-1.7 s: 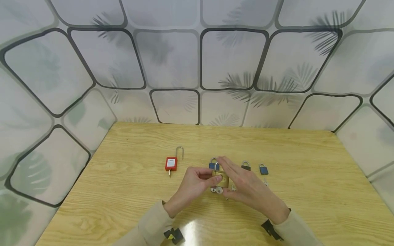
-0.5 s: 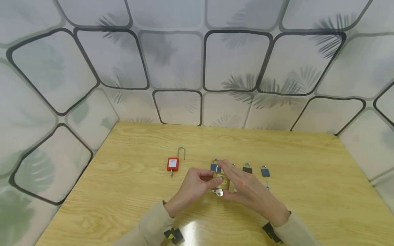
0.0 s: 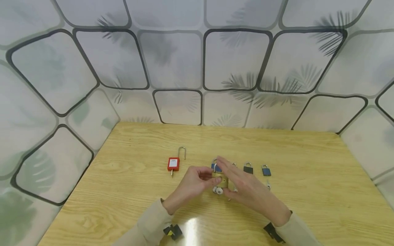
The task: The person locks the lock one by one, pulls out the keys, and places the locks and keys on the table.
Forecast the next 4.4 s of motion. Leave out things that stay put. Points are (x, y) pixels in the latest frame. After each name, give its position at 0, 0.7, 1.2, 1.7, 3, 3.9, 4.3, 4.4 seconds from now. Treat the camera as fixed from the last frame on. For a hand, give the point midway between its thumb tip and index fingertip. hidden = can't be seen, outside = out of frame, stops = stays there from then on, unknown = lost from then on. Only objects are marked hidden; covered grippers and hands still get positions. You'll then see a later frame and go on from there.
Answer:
brass padlock: (222, 179) (218, 168) (218, 168) (217, 168) (219, 168) (219, 166) (205, 154) (203, 153)
silver key on ring for brass padlock: (220, 191) (224, 180) (223, 180) (222, 180) (225, 177) (225, 176) (223, 180) (224, 180)
left hand: (221, 178) (217, 168) (218, 168) (217, 167) (217, 167) (218, 166) (207, 157) (201, 153)
right hand: (222, 175) (224, 177) (221, 182) (220, 184) (224, 183) (224, 183) (226, 187) (224, 188)

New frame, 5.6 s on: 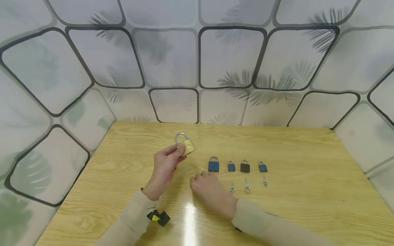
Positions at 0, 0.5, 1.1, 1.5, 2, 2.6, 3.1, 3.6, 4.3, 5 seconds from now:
brass padlock: (187, 146) (187, 145) (197, 157) (198, 162) stops
red padlock with white label: (170, 161) (170, 161) (170, 161) (170, 161) (170, 161) (171, 161) (172, 161) (176, 160) (183, 153) (204, 163)
silver key for red padlock: hidden hidden hidden hidden hidden hidden hidden hidden (183, 164) (204, 175)
left hand: (184, 144) (184, 145) (193, 157) (194, 161) (192, 165) (186, 160) (173, 165) (175, 162) (181, 154) (203, 163)
right hand: (199, 184) (192, 189) (226, 173) (246, 169) (252, 169) (252, 171) (254, 172) (257, 173) (256, 171) (244, 164)

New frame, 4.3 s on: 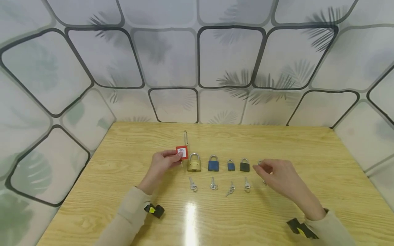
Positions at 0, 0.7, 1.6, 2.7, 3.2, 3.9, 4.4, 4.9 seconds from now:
red padlock with white label: (182, 152) (204, 162) (221, 174) (222, 176) (221, 175) (211, 163) (208, 159) (208, 159)
silver key for red padlock: (183, 164) (204, 174) hidden hidden hidden (212, 176) (210, 173) (210, 172)
left hand: (180, 153) (202, 163) (219, 174) (221, 175) (220, 174) (210, 162) (207, 157) (207, 158)
right hand: (255, 170) (243, 163) (225, 147) (222, 151) (220, 155) (224, 159) (213, 173) (210, 172)

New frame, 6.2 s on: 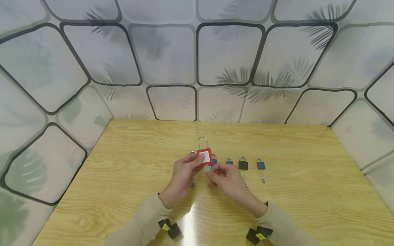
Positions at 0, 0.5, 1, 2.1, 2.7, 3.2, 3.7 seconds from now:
red padlock with white label: (205, 156) (205, 157) (187, 143) (163, 142) (160, 143) (165, 149) (170, 158)
silver key for red padlock: (207, 169) (208, 170) (205, 179) hidden hidden (167, 186) (167, 186)
left hand: (204, 155) (204, 155) (185, 142) (162, 140) (158, 141) (164, 146) (169, 155)
right hand: (207, 175) (209, 176) (204, 187) (181, 182) (168, 188) (173, 182) (214, 159)

